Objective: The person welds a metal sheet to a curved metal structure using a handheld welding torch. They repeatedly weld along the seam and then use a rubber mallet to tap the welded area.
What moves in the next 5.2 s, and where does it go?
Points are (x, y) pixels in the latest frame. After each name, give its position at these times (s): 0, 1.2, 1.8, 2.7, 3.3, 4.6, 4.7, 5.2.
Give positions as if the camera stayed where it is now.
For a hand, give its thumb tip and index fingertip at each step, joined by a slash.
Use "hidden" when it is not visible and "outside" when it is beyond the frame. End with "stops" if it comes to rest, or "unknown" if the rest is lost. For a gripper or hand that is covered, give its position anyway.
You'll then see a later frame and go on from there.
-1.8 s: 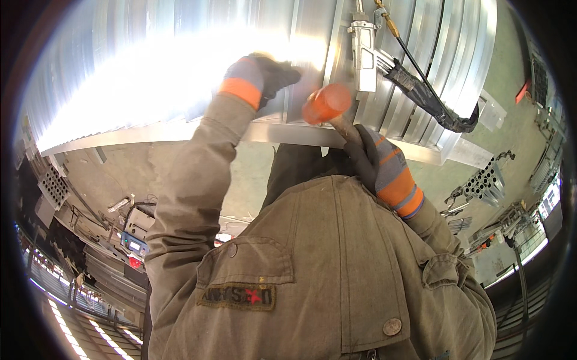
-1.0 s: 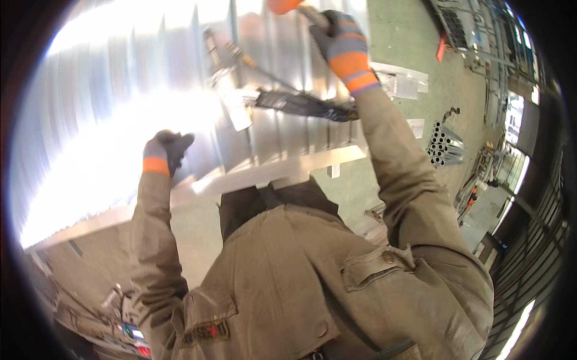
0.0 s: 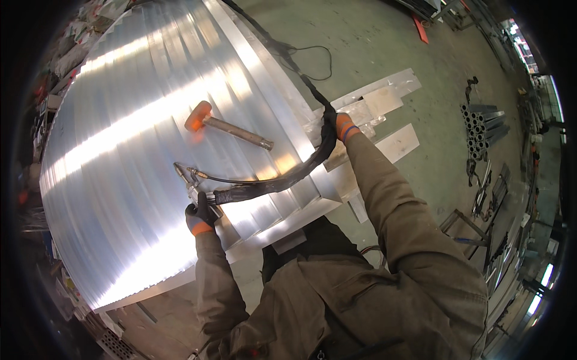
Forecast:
silver handheld welding torch with black cable: (202, 200) (244, 270) (214, 269) (173, 247) (181, 248) stops
left hand: (204, 192)/(200, 203) (250, 256)/(248, 246) (184, 275)/(186, 270) (198, 236)/(196, 240) stops
right hand: (322, 112)/(320, 117) (289, 267)/(268, 238) (248, 263)/(231, 240) (204, 246)/(206, 237) (215, 246)/(213, 238) (210, 248)/(214, 238) (209, 248)/(214, 239) (215, 246)/(213, 238)

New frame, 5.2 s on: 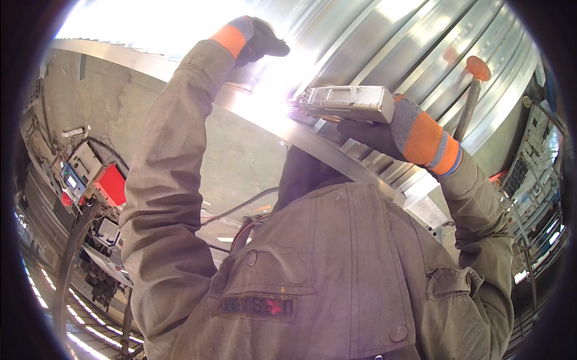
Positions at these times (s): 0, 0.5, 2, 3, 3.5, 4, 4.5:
silver handheld welding torch with black cable: (344, 103) (342, 101) (380, 123) (368, 126) (370, 126) stops
left hand: (283, 53)/(275, 50) (286, 51)/(278, 48) (321, 81)/(301, 69) stops
right hand: (345, 132)/(338, 111) (343, 132)/(338, 110) (378, 149)/(371, 127) (369, 150)/(362, 133) (367, 148)/(361, 134) (370, 151)/(364, 134) (374, 152)/(366, 138)

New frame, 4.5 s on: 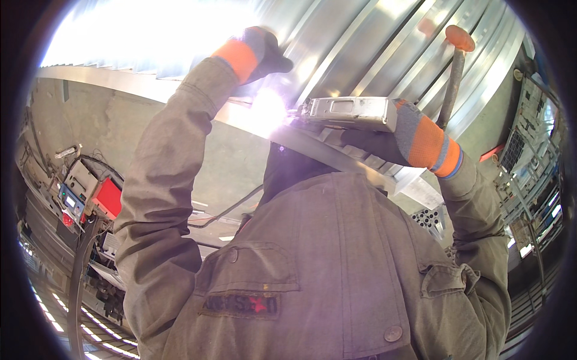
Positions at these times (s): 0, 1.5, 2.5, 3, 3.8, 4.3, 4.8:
silver handheld welding torch with black cable: (346, 112) (377, 116) (356, 111) (391, 136) (344, 104) stops
left hand: (289, 68)/(269, 61) (288, 54)/(269, 58) (321, 76)/(293, 76) (127, 52)/(122, 55) (133, 106)/(157, 81) (182, 89)/(163, 81) (186, 97)/(168, 83)
right hand: (349, 138)/(341, 124) (376, 148)/(368, 122) (355, 141)/(352, 119) (392, 166)/(387, 140) (344, 135)/(335, 109) (343, 130)/(331, 107) (341, 132)/(330, 108)

